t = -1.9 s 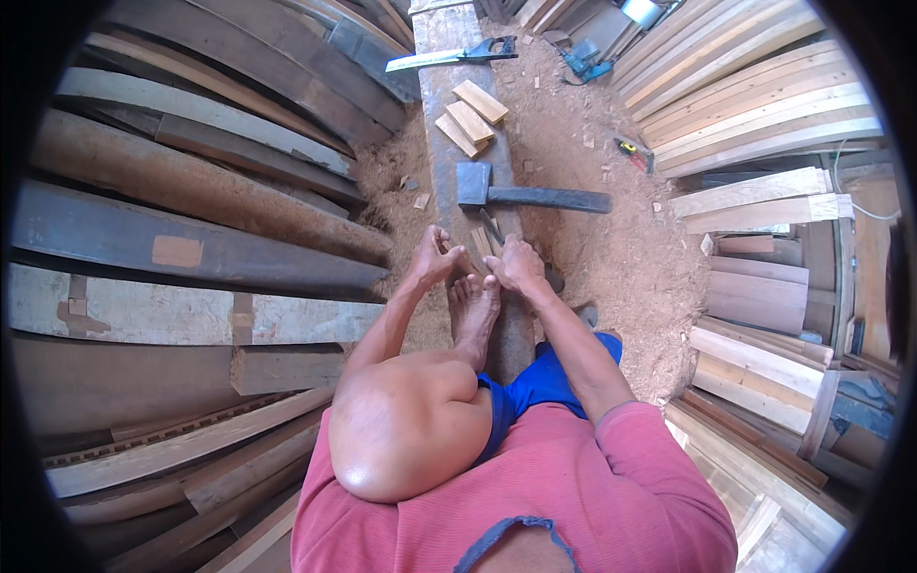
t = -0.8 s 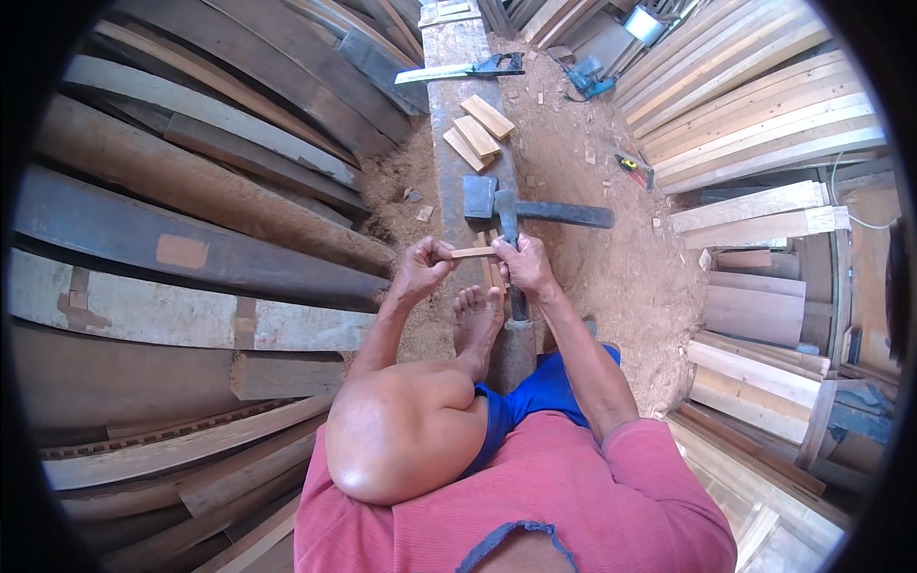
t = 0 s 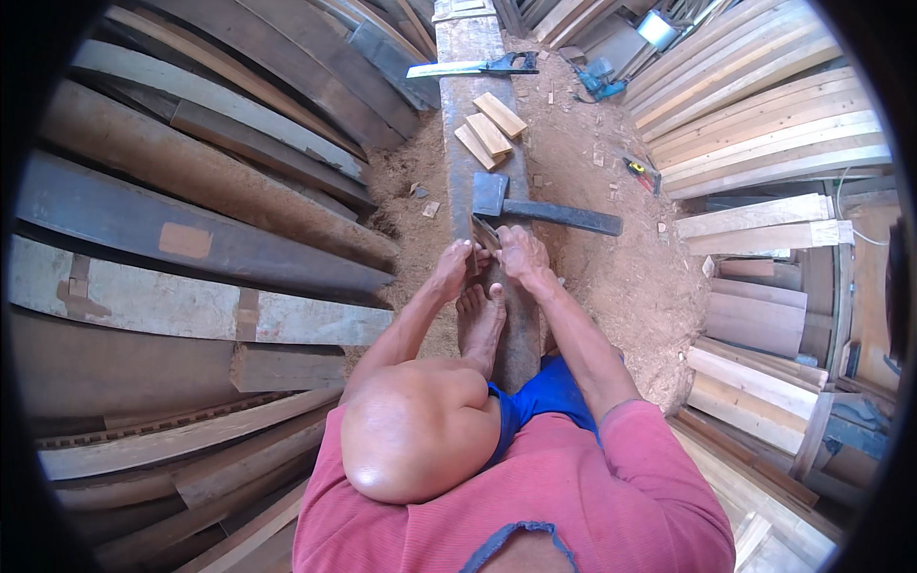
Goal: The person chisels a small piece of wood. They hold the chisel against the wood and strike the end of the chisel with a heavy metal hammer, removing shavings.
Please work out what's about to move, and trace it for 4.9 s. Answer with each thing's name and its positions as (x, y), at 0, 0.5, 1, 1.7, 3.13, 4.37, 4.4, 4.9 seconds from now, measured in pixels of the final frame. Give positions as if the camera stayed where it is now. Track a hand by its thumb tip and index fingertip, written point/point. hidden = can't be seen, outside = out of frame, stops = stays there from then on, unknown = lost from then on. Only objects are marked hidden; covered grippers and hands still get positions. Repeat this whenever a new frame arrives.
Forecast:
metal chisel with dark handle: (494, 239) (498, 243) (520, 254) (546, 262) (538, 278) (532, 271) (528, 270) (563, 274)
thin wooden stick: (477, 258) (472, 272) (479, 270) (466, 242) (457, 251) (479, 269) stops
left hand: (468, 241)/(480, 250) (472, 255)/(468, 258) (465, 250)/(453, 237) (473, 258)/(480, 255) (459, 256)/(471, 256) (416, 357)/(409, 365) (417, 351)/(410, 360) (473, 195)/(460, 202)
right hand: (498, 252)/(505, 236) (500, 259)/(510, 246) (516, 262)/(523, 265) (541, 234)/(529, 245) (527, 259)/(521, 268) (516, 255)/(519, 267) (515, 255)/(518, 268) (551, 257)/(550, 266)

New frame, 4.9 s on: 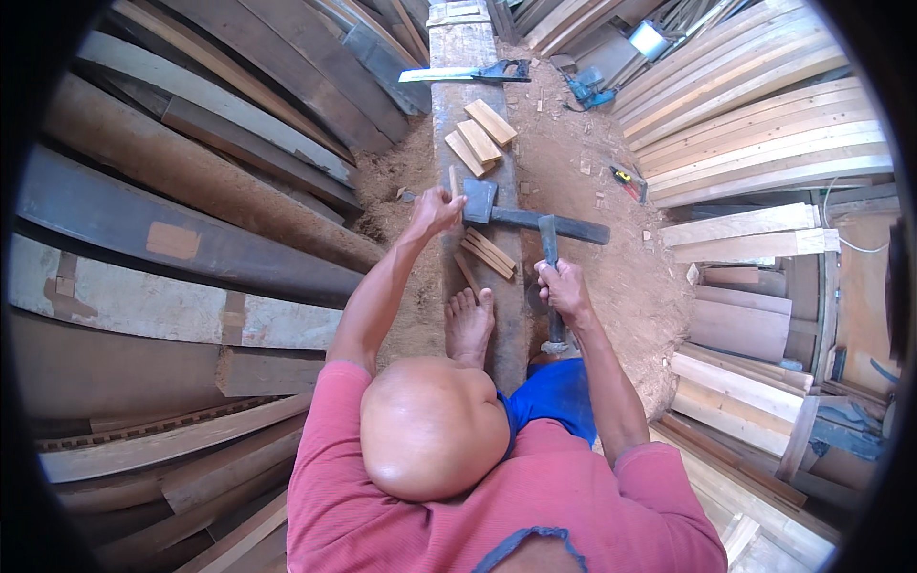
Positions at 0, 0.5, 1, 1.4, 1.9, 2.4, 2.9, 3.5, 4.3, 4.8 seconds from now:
metal chisel with dark handle: (552, 281) (553, 295) (530, 290) (525, 290) (542, 274) (512, 273) (434, 225) (439, 220) (448, 240) (460, 261)
heavy block-headed hammer: (513, 215) (513, 215) (513, 215) (513, 215) (513, 215) (513, 215) (514, 219) (542, 225) (674, 240) (518, 252)
thin wooden stick: (454, 186) (478, 184) stops
left hand: (465, 200)/(451, 207) (460, 245)/(442, 252) (456, 239)/(458, 237) (469, 261)/(468, 254) (470, 272)/(450, 258) (498, 287)/(503, 250) (463, 216)/(450, 212) (472, 213)/(460, 214) (482, 236)/(474, 234) (492, 258)/(484, 245)
right hand: (541, 264)/(539, 273) (543, 279)/(541, 289) (513, 273)/(513, 277) (510, 279)/(511, 284) (542, 255)/(534, 256) (515, 247)/(504, 254) (543, 232)/(545, 218) (573, 278)/(584, 264) (587, 263)/(614, 229) (532, 275)/(549, 256)

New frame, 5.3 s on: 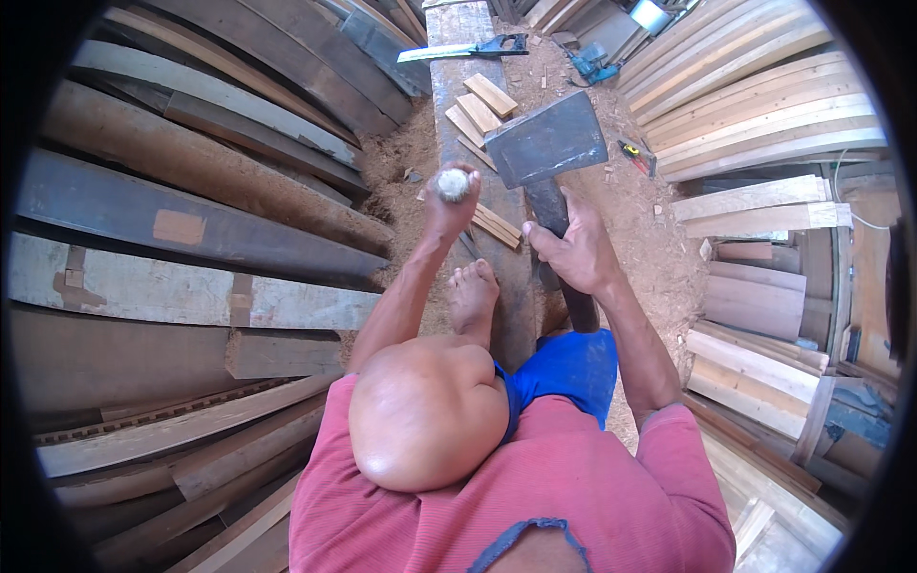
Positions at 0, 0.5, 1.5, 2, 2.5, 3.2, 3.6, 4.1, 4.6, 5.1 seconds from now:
metal chisel with dark handle: (453, 188) (454, 201) (460, 219) (445, 190) (463, 215) (470, 223) (472, 236) (450, 200) (461, 211) (464, 220)
heavy block-headed hammer: (547, 180) (611, 200) (607, 195) (533, 200) (601, 199) (617, 204) (528, 220) (532, 221) (588, 213) (603, 207)
left hand: (475, 175)/(471, 175) (483, 191)/(478, 188) (488, 214)/(485, 211) (465, 179)/(460, 172) (491, 206)/(489, 201) (497, 215)/(495, 211) (499, 234)/(497, 221) (478, 199)/(472, 184) (491, 205)/(487, 201) (495, 215)/(493, 212)
right hand: (531, 227)/(540, 207) (564, 252)/(572, 227) (546, 229)/(555, 215) (528, 246)/(542, 221) (568, 249)/(578, 215) (574, 247)/(587, 232) (547, 253)/(556, 228) (537, 265)/(545, 239) (567, 262)/(576, 231) (579, 252)/(584, 218)

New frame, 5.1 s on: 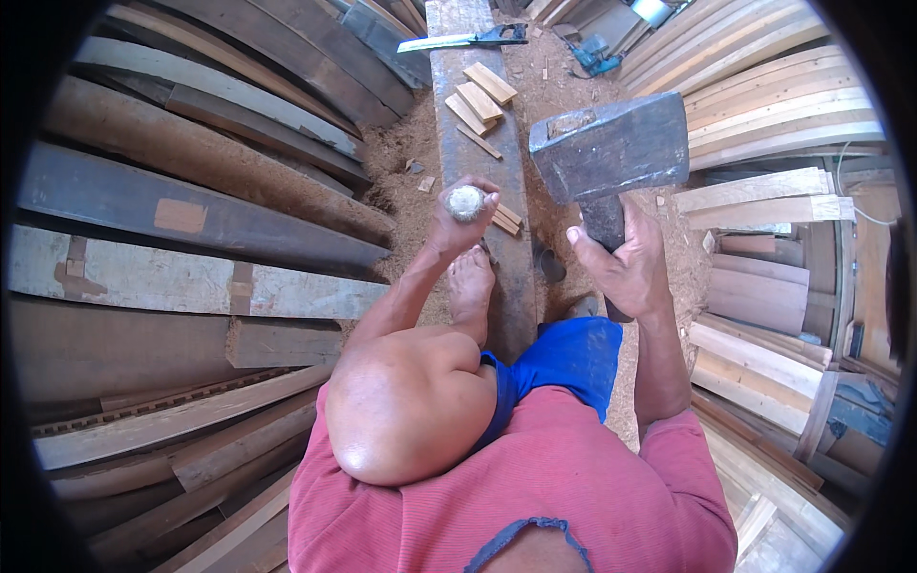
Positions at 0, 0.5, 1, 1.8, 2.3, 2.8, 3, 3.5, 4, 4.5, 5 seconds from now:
metal chisel with dark handle: (466, 205) (479, 231) (482, 241) (442, 221) (517, 273) (553, 236) (561, 238) (549, 231) (528, 241) (663, 243) (550, 212)
heavy block-headed hammer: (603, 183) (540, 209) (532, 230) (512, 183) stops
thin wooden stick: (487, 252) (487, 252) (487, 252) (487, 252) (487, 252) (482, 243) (486, 244) (474, 211) (507, 217) (504, 219) (518, 238)
small wood sliver: hidden hidden hidden hidden hidden hidden hidden hidden (512, 212) (675, 215) hidden
left hand: (497, 200)/(495, 197) (506, 230)/(505, 212) (508, 234)/(508, 216) (467, 205)/(460, 190) (529, 288)/(543, 273) (475, 239)/(487, 217) (462, 245)/(468, 229) (468, 235)/(471, 239) (498, 251)/(492, 256) (492, 249)/(501, 254) (492, 276)/(502, 273)
right hand: (580, 232)/(585, 197) (545, 251)/(563, 229) (552, 262)/(564, 241) (512, 205)/(526, 196) (532, 198)/(544, 179) (547, 225)/(537, 218) (556, 228)/(549, 223) (528, 226)/(533, 225) (506, 239)/(510, 239) (648, 225)/(654, 227) (530, 214)/(528, 214)

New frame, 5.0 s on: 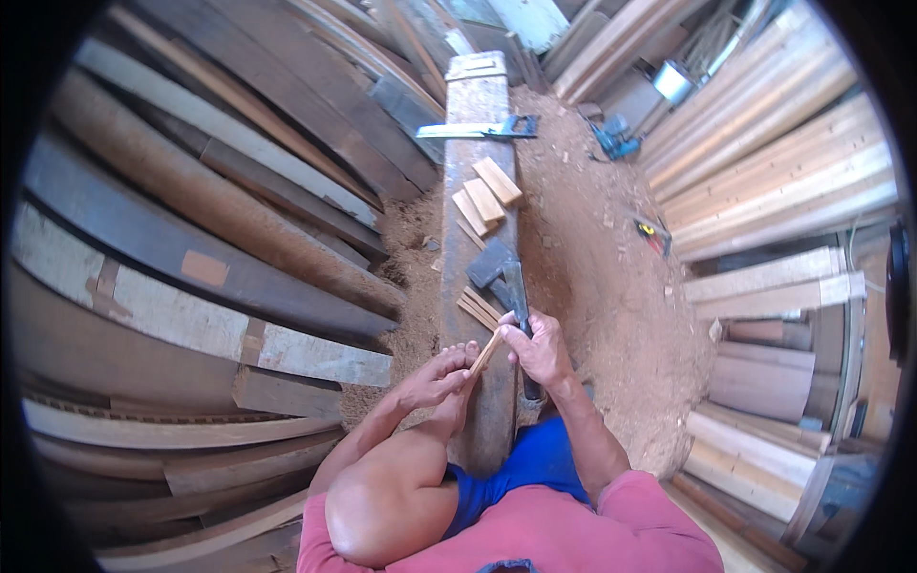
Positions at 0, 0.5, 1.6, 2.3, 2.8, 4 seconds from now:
metal chisel with dark handle: (524, 327) (470, 414) (456, 528) (418, 528) (441, 494) (421, 511)
thin wooden stick: (487, 352) (359, 434) (363, 529) (373, 490) (365, 460) (371, 453)
left hand: (469, 377)/(480, 373) (370, 405)/(388, 396) (392, 478)/(414, 495) (390, 446)/(418, 454) (382, 418)/(405, 430) (391, 417)/(413, 427)
right hand: (505, 328)/(504, 326) (470, 391)/(453, 370) (460, 496)/(452, 494) (409, 502)/(402, 507) (437, 457)/(431, 457) (410, 474)/(405, 477)

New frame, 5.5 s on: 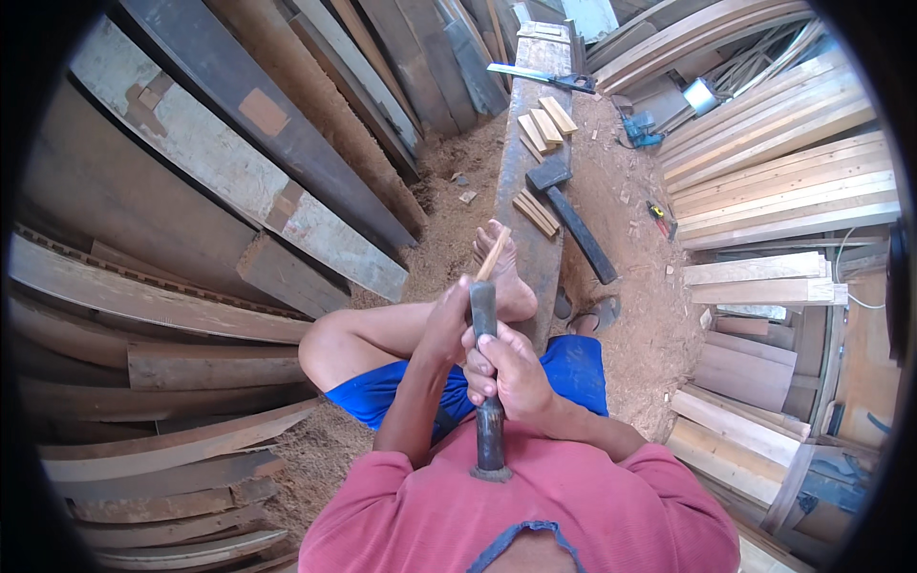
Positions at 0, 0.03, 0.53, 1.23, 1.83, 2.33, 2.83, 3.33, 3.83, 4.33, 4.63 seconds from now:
metal chisel with dark handle: (487, 378) (491, 382) (580, 359) (558, 370) (485, 390) (495, 388) (502, 378) (502, 395) (512, 391) (568, 309) (571, 288)
thin wooden stick: (491, 258) (491, 265) (462, 333) (463, 338) (482, 269) (486, 273) (495, 247) (504, 267) (498, 275) (512, 257) (533, 318)
left hand: (461, 275)/(487, 295) (461, 280)/(490, 298) (445, 348)/(464, 372) (449, 343)/(462, 367) (457, 287)/(472, 317) (458, 298)/(481, 320) (478, 267)/(503, 293) (487, 296)/(500, 307) (475, 301)/(501, 313) (483, 266)/(513, 286) (519, 302)/(539, 319)
right hand: (485, 337)/(471, 341) (487, 338)/(473, 343) (596, 318)/(580, 322) (567, 327)/(554, 328) (476, 348)/(464, 359) (489, 352)/(473, 365) (499, 354)/(484, 357) (498, 376)/(483, 381) (514, 382)/(494, 383) (558, 298)/(550, 292) (554, 273)/(550, 276)

